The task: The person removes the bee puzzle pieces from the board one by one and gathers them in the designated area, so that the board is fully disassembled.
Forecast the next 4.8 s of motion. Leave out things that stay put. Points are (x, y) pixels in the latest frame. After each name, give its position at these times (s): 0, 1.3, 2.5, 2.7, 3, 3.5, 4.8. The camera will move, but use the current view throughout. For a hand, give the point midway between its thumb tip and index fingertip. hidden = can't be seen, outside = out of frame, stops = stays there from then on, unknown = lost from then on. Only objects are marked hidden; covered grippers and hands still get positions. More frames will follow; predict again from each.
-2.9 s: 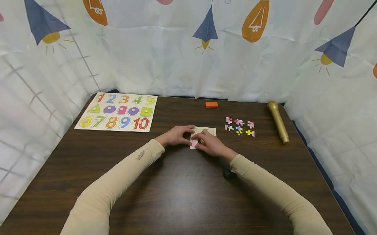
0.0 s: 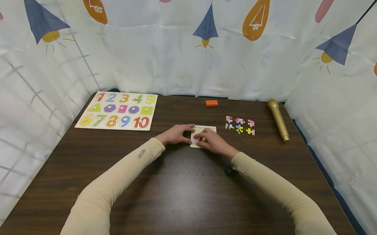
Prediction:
pink corner puzzle piece with yellow patch: (196, 140) (214, 137) (228, 135) (228, 135) (228, 136) (228, 135) hidden
right hand: (190, 142) (208, 138) (223, 136) (223, 137) (223, 137) (223, 137) (202, 140)

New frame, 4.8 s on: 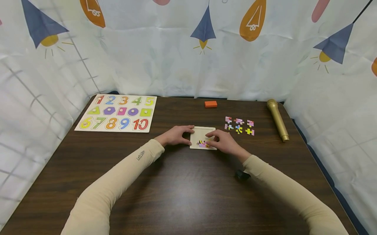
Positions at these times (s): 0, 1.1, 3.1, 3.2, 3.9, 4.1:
right hand: (201, 141) (195, 145) (194, 145) (194, 145) (195, 143) (196, 142)

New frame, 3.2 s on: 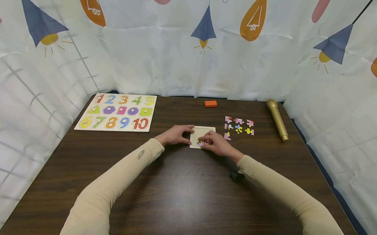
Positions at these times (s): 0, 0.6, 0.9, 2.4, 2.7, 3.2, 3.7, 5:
pink puzzle piece with bee stripes: (201, 143) (202, 142) (203, 141) (237, 138) stops
right hand: (194, 145) (195, 143) (196, 141) (232, 139) (232, 138) (232, 138) (233, 138) (206, 142)

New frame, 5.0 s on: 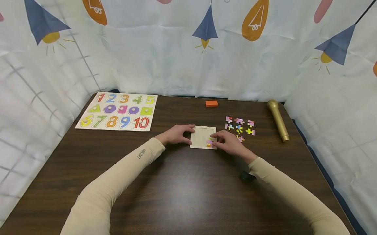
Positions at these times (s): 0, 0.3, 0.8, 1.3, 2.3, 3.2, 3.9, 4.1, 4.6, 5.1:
pink corner puzzle piece with orange flower: (210, 144) (210, 144) (210, 144) (210, 144) (210, 144) (210, 144) (236, 139) (246, 140) (251, 141) (250, 141)
right hand: (207, 142) (203, 145) (203, 146) (203, 146) (203, 146) (203, 144) (230, 139) (240, 140) (245, 142) (245, 142)

